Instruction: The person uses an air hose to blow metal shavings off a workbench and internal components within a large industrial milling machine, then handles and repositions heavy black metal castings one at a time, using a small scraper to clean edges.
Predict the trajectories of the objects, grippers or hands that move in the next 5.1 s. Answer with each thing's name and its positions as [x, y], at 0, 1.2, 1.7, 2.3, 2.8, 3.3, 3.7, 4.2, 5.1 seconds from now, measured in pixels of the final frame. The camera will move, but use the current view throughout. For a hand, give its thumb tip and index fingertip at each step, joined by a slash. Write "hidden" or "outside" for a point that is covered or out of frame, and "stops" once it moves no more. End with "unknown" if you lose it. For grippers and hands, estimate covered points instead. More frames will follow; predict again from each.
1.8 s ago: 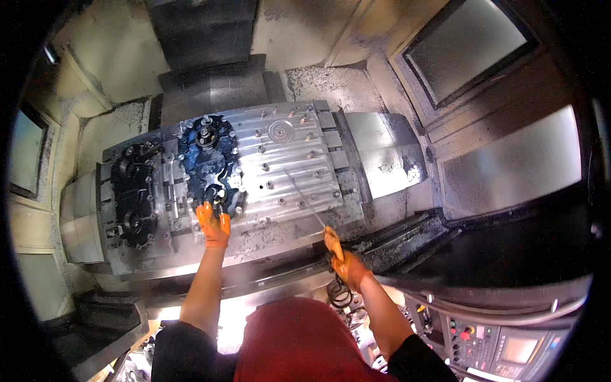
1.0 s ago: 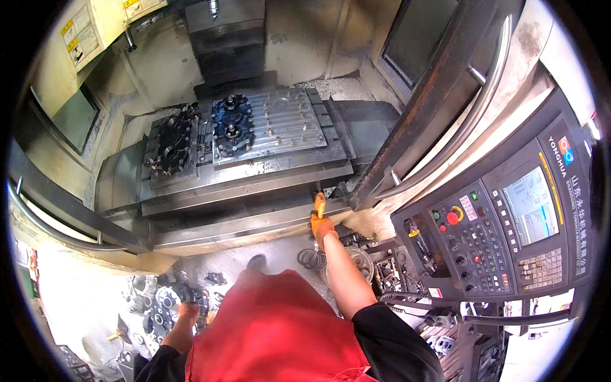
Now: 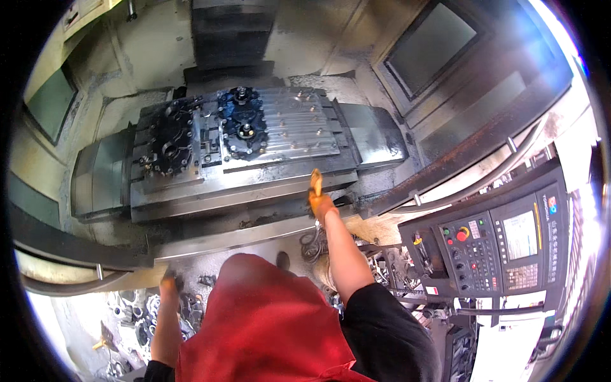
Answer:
air blow gun with long nozzle: [316, 180] [303, 182] [327, 204] [289, 198] [289, 213] [373, 216] [416, 187] [407, 201] [407, 201]
left hand: [170, 274]/[172, 269] [195, 205]/[193, 199] [197, 280]/[200, 279] [192, 263]/[195, 260] [210, 304]/[213, 305] [230, 293]/[230, 292] [227, 282]/[229, 283] [225, 205]/[225, 204] [198, 121]/[203, 124]
right hand: [308, 193]/[311, 199] [309, 191]/[303, 196] [323, 215]/[324, 219] [288, 217]/[287, 216] [288, 229]/[288, 234] [361, 219]/[359, 220] [405, 186]/[404, 187] [376, 226]/[382, 237] [252, 122]/[251, 130]

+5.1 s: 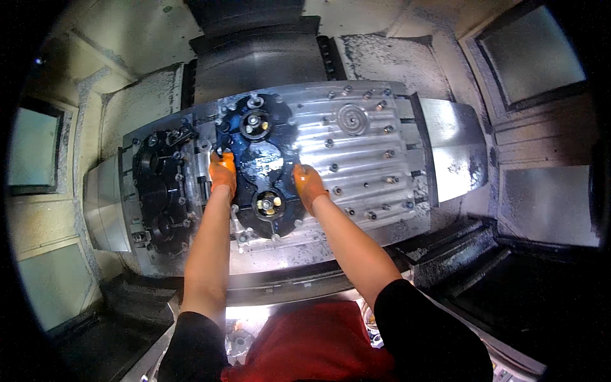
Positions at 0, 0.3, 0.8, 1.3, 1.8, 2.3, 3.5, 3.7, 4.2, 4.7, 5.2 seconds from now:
air blow gun with long nozzle: [466, 329] [466, 329] [466, 329] [466, 329] [466, 329] [466, 329] [420, 352] [390, 352] [317, 338] [330, 331] [323, 292]
black metal gear cover casting: [262, 164] [258, 162] [235, 187] [198, 262] [189, 266] [160, 262] [196, 230] [181, 252] [177, 255] [178, 247] [184, 235]
left hand: [212, 150]/[222, 150] [210, 153]/[218, 152] [189, 177]/[187, 158] [161, 222]/[162, 217] [155, 260]/[170, 240] [137, 243]/[142, 225] [150, 198]/[169, 191] [134, 218]/[152, 209] [134, 229]/[148, 221] [134, 227]/[145, 219] [135, 212]/[146, 205]
right hand: [296, 165]/[295, 171] [293, 165]/[295, 168] [277, 186]/[277, 190] [233, 257]/[223, 273] [226, 256]/[209, 260] [223, 264]/[230, 265] [396, 356]/[411, 352] [384, 362]/[390, 351] [321, 355]/[323, 344] [336, 347]/[333, 339] [318, 307]/[326, 300]

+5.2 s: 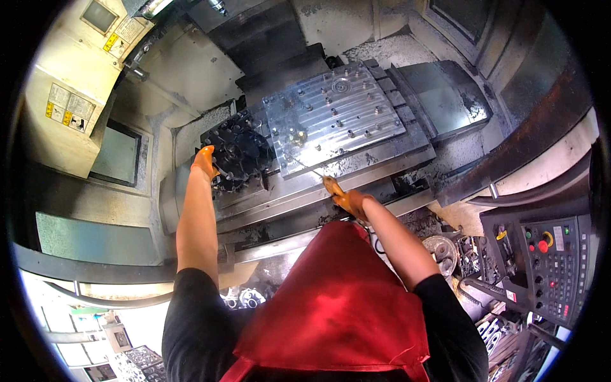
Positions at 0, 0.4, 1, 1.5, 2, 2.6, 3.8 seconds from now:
air blow gun with long nozzle: [332, 186] [348, 196] [374, 175] [375, 169] [363, 113] [357, 107] [312, 196]
left hand: [211, 145]/[217, 145] [207, 144]/[219, 142] [216, 138]/[228, 136] [219, 137]/[232, 134] [221, 140]/[228, 137] [226, 141]/[228, 137] [210, 145]/[222, 143]
right hand: [331, 200]/[342, 205] [354, 215]/[357, 216] [372, 188]/[377, 191] [376, 182]/[381, 184] [361, 126]/[372, 129] [360, 120]/[374, 125] [311, 212]/[318, 220]

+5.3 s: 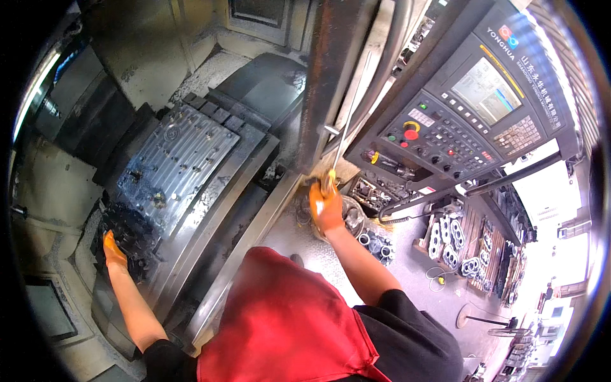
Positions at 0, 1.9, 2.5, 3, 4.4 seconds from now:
black metal gear cover casting: [132, 239] [178, 216] [183, 138] [189, 153] [186, 143]
left hand: [108, 229]/[116, 223] [157, 239]/[158, 233] [145, 145]/[147, 148] [151, 152]/[150, 158] [164, 149]/[162, 154]
right hand: [313, 186]/[316, 186] [194, 200]/[196, 199] [186, 117]/[193, 118] [189, 125]/[195, 123] [208, 131]/[208, 124]

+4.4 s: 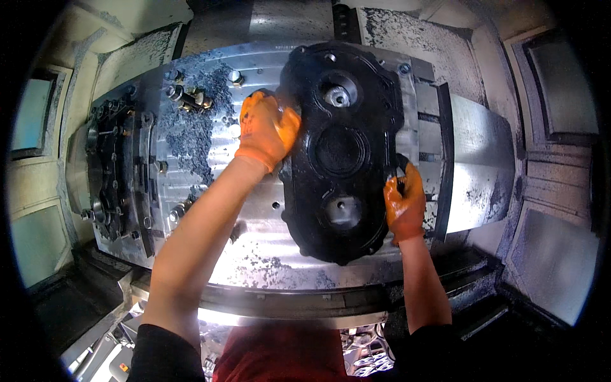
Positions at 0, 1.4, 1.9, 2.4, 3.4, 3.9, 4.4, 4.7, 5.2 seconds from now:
black metal gear cover casting: [339, 151] [350, 143] [347, 143] [343, 146] stops
left hand: [290, 112]/[279, 111] [287, 122]/[289, 114] [289, 115]/[281, 98] [337, 132]/[323, 105] [328, 123]/[319, 91] [320, 113]/[306, 83] [317, 100]/[303, 75] [322, 188]/[319, 149] [331, 71]/[318, 53]
right hand: [389, 180]/[399, 163] [392, 231]/[400, 204] [399, 197]/[413, 173] [319, 29]/[336, 14] [340, 208]/[365, 185] [381, 79]/[418, 55] [380, 76]/[412, 59] [354, 190]/[380, 167] [350, 190]/[376, 166]

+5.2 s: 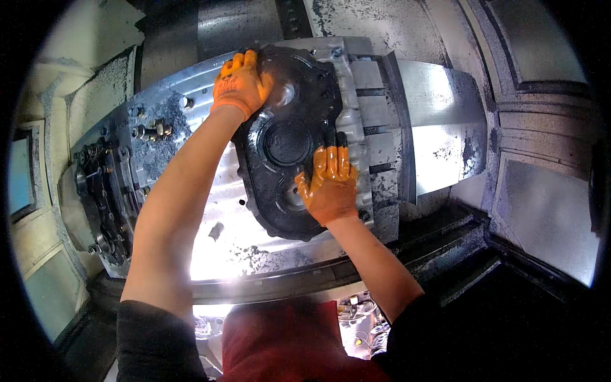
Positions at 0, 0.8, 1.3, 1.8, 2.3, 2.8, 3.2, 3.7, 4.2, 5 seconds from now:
left hand: [265, 72]/[251, 58] [264, 75]/[251, 57] [258, 69]/[242, 57] [278, 182]/[260, 152] [266, 66]/[251, 48] [283, 152]/[267, 129] [283, 150]/[270, 126] [285, 190]/[268, 165] [245, 113]/[228, 99] [266, 102]/[247, 80]
right hand: [302, 175]/[323, 149] [297, 44]/[323, 23] [288, 58]/[318, 31] [308, 178]/[330, 154] [276, 36]/[301, 17] [302, 117]/[324, 91] [301, 116]/[324, 91] [310, 172]/[333, 149] [325, 73]/[336, 73] [294, 64]/[320, 41]

